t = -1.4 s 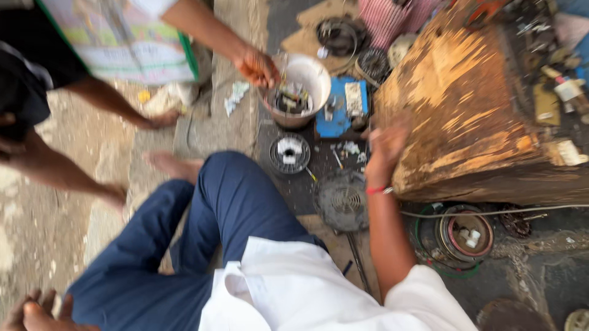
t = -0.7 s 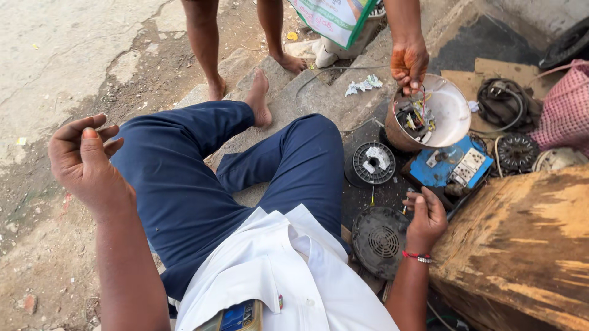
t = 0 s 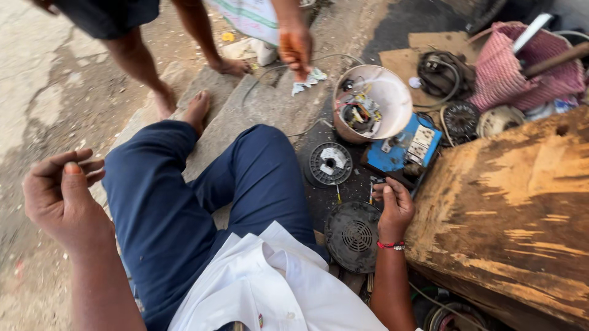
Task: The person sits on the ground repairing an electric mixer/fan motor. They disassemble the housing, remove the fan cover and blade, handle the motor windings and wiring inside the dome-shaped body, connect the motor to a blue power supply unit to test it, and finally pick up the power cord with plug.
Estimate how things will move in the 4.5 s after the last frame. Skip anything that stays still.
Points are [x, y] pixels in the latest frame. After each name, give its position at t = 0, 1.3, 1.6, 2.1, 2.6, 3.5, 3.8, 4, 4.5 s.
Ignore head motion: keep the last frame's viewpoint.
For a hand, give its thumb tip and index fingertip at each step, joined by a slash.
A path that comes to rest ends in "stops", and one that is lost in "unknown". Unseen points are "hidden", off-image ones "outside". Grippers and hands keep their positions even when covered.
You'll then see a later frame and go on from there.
dome-shaped mixer body with motor and wiring: [372, 104] [358, 86] [363, 89] [362, 83] [365, 83] stops
left hand: [72, 167]/[71, 161] [235, 106]/[239, 105] [288, 95]/[289, 93] [337, 94]/[331, 93] [338, 87]/[335, 84] [341, 66]/[337, 59] stops
right hand: [388, 188]/[389, 179] [363, 88]/[365, 85] [349, 79]/[349, 76] [343, 78]/[348, 79] [346, 74]/[350, 74] [347, 80]/[349, 81] [347, 80]/[349, 79] [348, 82]/[349, 85] [344, 85]/[347, 83]

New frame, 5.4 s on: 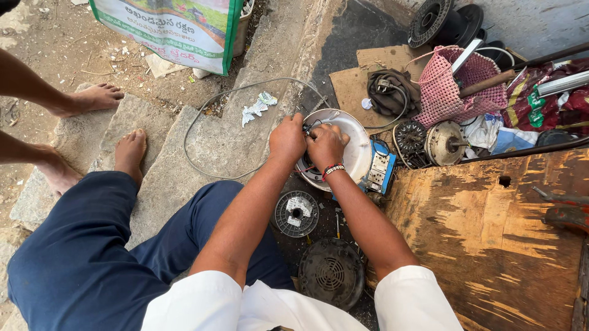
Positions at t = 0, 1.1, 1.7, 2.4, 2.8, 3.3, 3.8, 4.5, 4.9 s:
left hand: [303, 133]/[299, 122] [302, 130]/[298, 123] [304, 130]/[298, 122] [298, 140]/[298, 132] [306, 142]/[300, 139] [304, 145]/[299, 142] [305, 147]/[301, 141] [312, 157]/[312, 142] [307, 149]/[303, 145]
right hand: [308, 138]/[309, 141] [308, 136]/[308, 137] [307, 138]/[310, 137] [343, 171]/[342, 166] [337, 167]/[337, 161] [315, 139]/[314, 136] [310, 142]/[309, 138] [320, 139]/[314, 135] [314, 142]/[306, 136]

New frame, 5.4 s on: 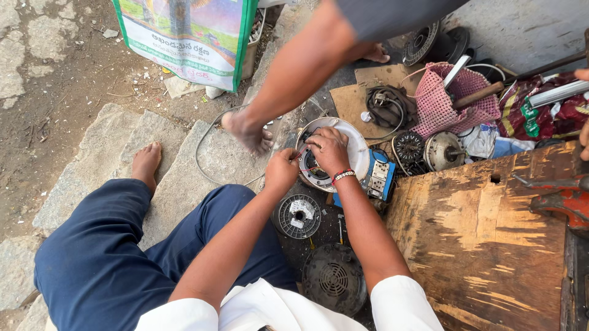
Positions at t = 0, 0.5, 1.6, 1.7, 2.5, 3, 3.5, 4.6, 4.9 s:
left hand: [297, 156]/[299, 151] [316, 163]/[319, 158] [316, 182]/[317, 173] [310, 177]/[311, 166] [306, 142]/[297, 139] [308, 131]/[307, 122] [308, 133]/[307, 125] [303, 136]/[304, 123] [301, 137]/[302, 122]

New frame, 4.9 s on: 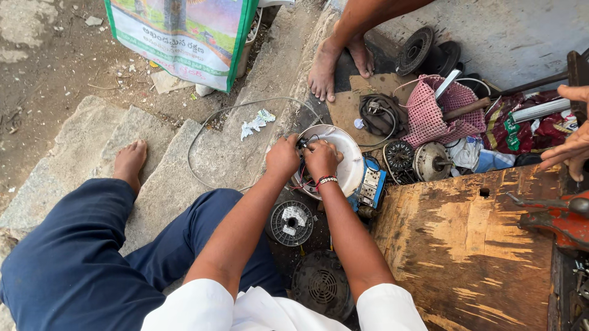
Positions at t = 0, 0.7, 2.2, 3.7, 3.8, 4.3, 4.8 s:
left hand: [297, 145]/[299, 130] [300, 145]/[297, 127] [304, 139]/[301, 135] [309, 150]/[308, 145] [306, 156]/[306, 152] [287, 200]/[288, 188] [304, 208]/[303, 200]
right hand: [302, 148]/[305, 147] [302, 146]/[307, 144] [306, 145]/[308, 150] [332, 174]/[331, 166] stops

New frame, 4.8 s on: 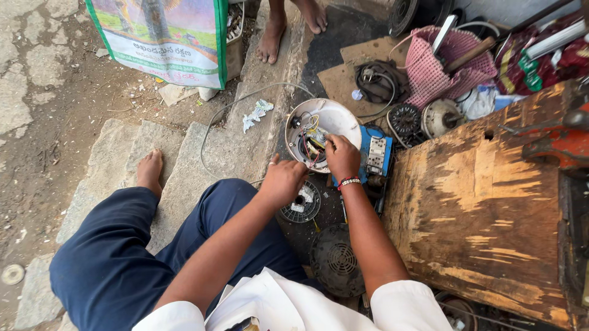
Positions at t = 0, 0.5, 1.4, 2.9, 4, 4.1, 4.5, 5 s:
left hand: [305, 177]/[303, 170] [317, 177]/[314, 173] [289, 143]/[282, 139] [297, 117]/[290, 110] [296, 117]/[290, 110] [296, 118]/[290, 111] [298, 120]/[292, 112] [286, 111]/[277, 103]
right hand: [327, 141]/[327, 136] [302, 123]/[301, 119] [297, 124]/[298, 118] [302, 120]/[302, 122] [302, 123]/[302, 124] [301, 123]/[301, 124] [303, 125]/[304, 126] [311, 126]/[310, 122]

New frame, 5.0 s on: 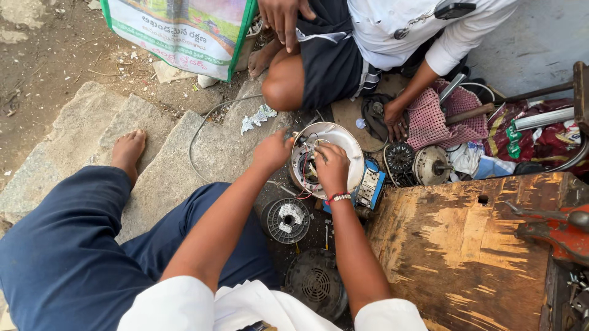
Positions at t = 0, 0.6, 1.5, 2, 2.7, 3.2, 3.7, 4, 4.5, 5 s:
left hand: [297, 135]/[287, 123] [266, 174]/[263, 163] [194, 203]/[197, 194] [196, 207]/[199, 198] [195, 212]/[198, 204] [196, 212]/[200, 203] [263, 175]/[263, 170] [296, 151]/[291, 139] [295, 154]/[291, 133] [296, 152]/[292, 140]
right hand: [316, 153]/[316, 149] [306, 142]/[302, 135] [341, 158]/[338, 159] [343, 150]/[337, 148] [343, 153]/[344, 154] [338, 154]/[336, 154] [305, 152]/[309, 149] [306, 149]/[307, 142] [308, 150]/[310, 146] [306, 145]/[310, 144]

